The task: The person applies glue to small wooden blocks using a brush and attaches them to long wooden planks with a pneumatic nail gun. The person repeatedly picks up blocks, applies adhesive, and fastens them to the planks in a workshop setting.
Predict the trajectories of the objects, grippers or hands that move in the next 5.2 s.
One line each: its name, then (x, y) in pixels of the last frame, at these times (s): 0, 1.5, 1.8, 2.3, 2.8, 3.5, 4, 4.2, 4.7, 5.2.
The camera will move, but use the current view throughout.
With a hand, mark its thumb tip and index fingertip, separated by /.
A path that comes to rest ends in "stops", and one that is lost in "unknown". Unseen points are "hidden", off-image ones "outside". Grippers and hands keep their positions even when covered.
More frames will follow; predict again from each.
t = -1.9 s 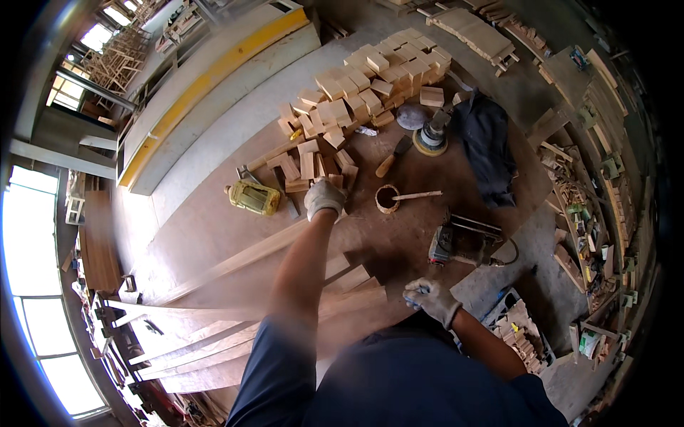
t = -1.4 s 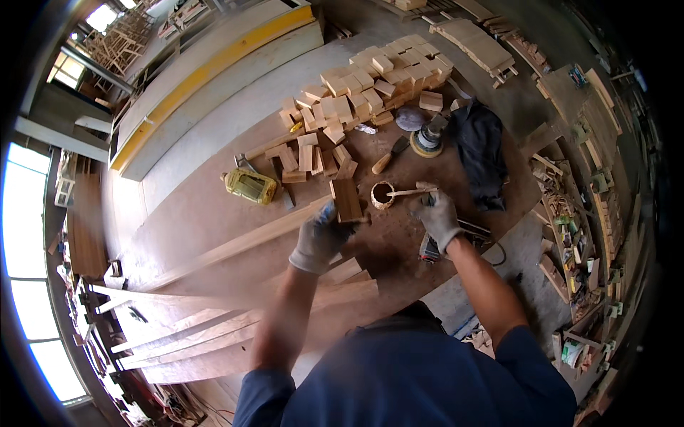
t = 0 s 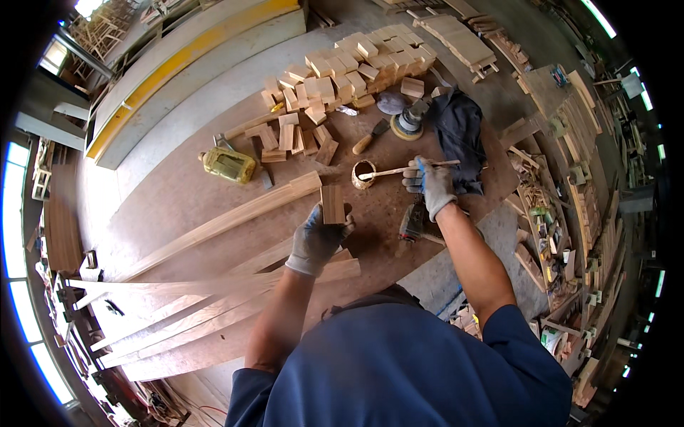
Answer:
small wooden block: (332, 204) (342, 197) (341, 199) (337, 200) (334, 201) (328, 193) (329, 192) (325, 190) (321, 190) (319, 224)
wooden-handled glue brush: (409, 169) (401, 206) (404, 193) (412, 187) (412, 184) (401, 206) (392, 214) (397, 218) (410, 185) (389, 166)
left hand: (318, 208)/(336, 199) (323, 200)/(342, 193) (321, 202)/(341, 193) (318, 203)/(339, 194) (328, 208)/(342, 196) (309, 197)/(331, 185) (309, 196)/(331, 186) (306, 195)/(328, 185) (299, 195)/(325, 183) (314, 233)/(319, 219)
right hand: (418, 156)/(412, 163) (411, 197)/(401, 202) (420, 183)/(409, 186) (424, 179)/(413, 179) (424, 182)/(414, 180) (410, 216)/(404, 213) (402, 221)/(393, 219) (406, 225)/(398, 223) (417, 188)/(411, 186) (376, 170)/(376, 166)

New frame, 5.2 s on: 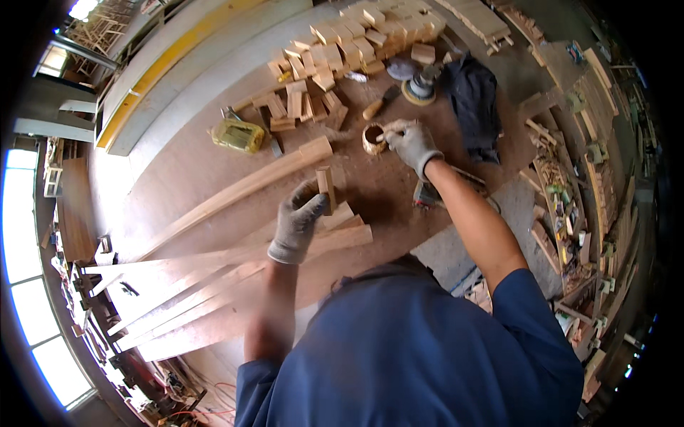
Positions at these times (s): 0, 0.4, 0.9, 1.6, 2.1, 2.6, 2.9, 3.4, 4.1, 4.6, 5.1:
small wooden block: (326, 189) (345, 232) (353, 228) (358, 227) (358, 228) hidden hidden hidden hidden hidden hidden
pneumatic nail gun: (444, 192) (444, 192) (444, 192) (444, 192) (444, 192) (444, 192) (444, 192) (444, 192) (443, 189) (438, 194) (415, 223)
left hand: (321, 198)/(326, 185) (339, 245)/(339, 224) (341, 240)/(343, 220) (350, 238)/(355, 219) (355, 240)/(356, 218) (355, 235)/(356, 222) (355, 235)/(357, 223) (357, 234)/(358, 223) (358, 232)/(363, 228) stops
right hand: (385, 135)/(386, 132) (374, 247)/(370, 222) (361, 240)/(358, 219) (365, 239)/(360, 217) (364, 238)/(360, 217) (362, 234)/(360, 217) (362, 239)/(363, 229) (362, 236)/(364, 231) (447, 208)/(446, 184) (440, 201)/(439, 185) (415, 234)/(413, 224)

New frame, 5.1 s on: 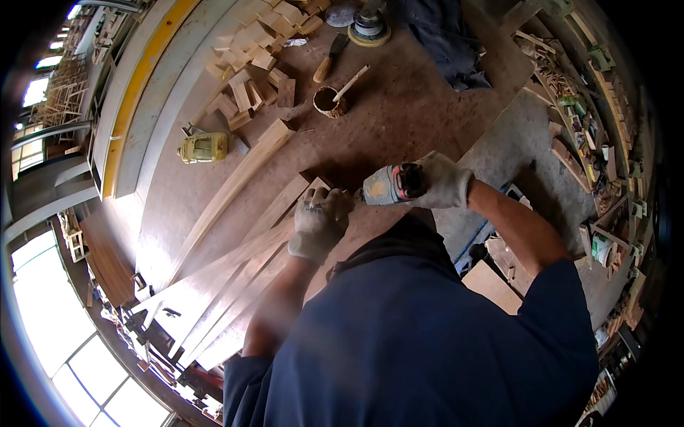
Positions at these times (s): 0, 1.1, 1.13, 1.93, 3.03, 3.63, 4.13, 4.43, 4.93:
small wooden block: hidden hidden hidden hidden (339, 192) (340, 197) (342, 197) (341, 199) (325, 187)
pneumatic nail gun: (401, 184) (395, 188) (394, 188) (377, 163) (285, 192) (282, 201) (273, 212) (272, 213) (278, 183)
left hand: (343, 207)/(344, 201) (343, 207)/(344, 198) (343, 207)/(344, 197) (343, 202)/(343, 183) (376, 184)/(371, 171) (371, 187)/(364, 175) (373, 187)/(367, 174) (373, 190)/(367, 175) (362, 185)/(361, 179)
right hand: (404, 196)/(401, 184) (399, 195)/(399, 185) (400, 195)/(399, 185) (386, 184)/(380, 166) (305, 202)/(309, 172) (301, 198)/(307, 182) (297, 209)/(302, 191) (296, 209)/(301, 192) (307, 200)/(307, 173)

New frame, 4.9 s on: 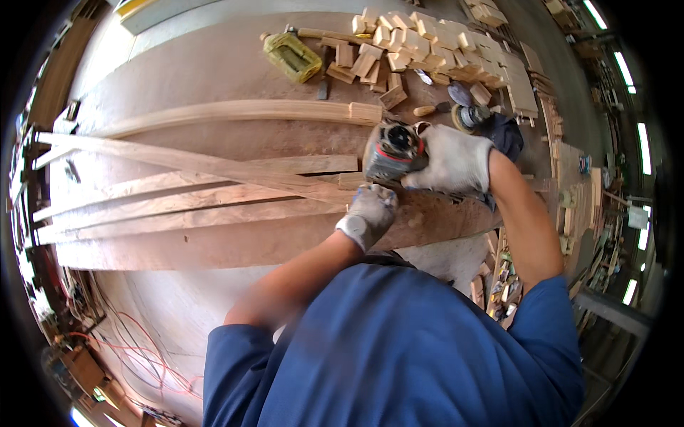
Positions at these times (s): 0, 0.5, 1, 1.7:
pneumatic nail gun: (404, 155) (457, 206) (452, 207) (450, 213)
long wooden plank: (203, 164) (203, 164) (179, 162) (160, 159)
left hand: (386, 205)/(386, 201) (359, 205)/(367, 196) (358, 204)/(367, 196) (360, 207)/(363, 189)
right hand: (413, 185)/(413, 167) (447, 213)/(456, 197) (421, 213)/(430, 190) (375, 214)/(376, 192)

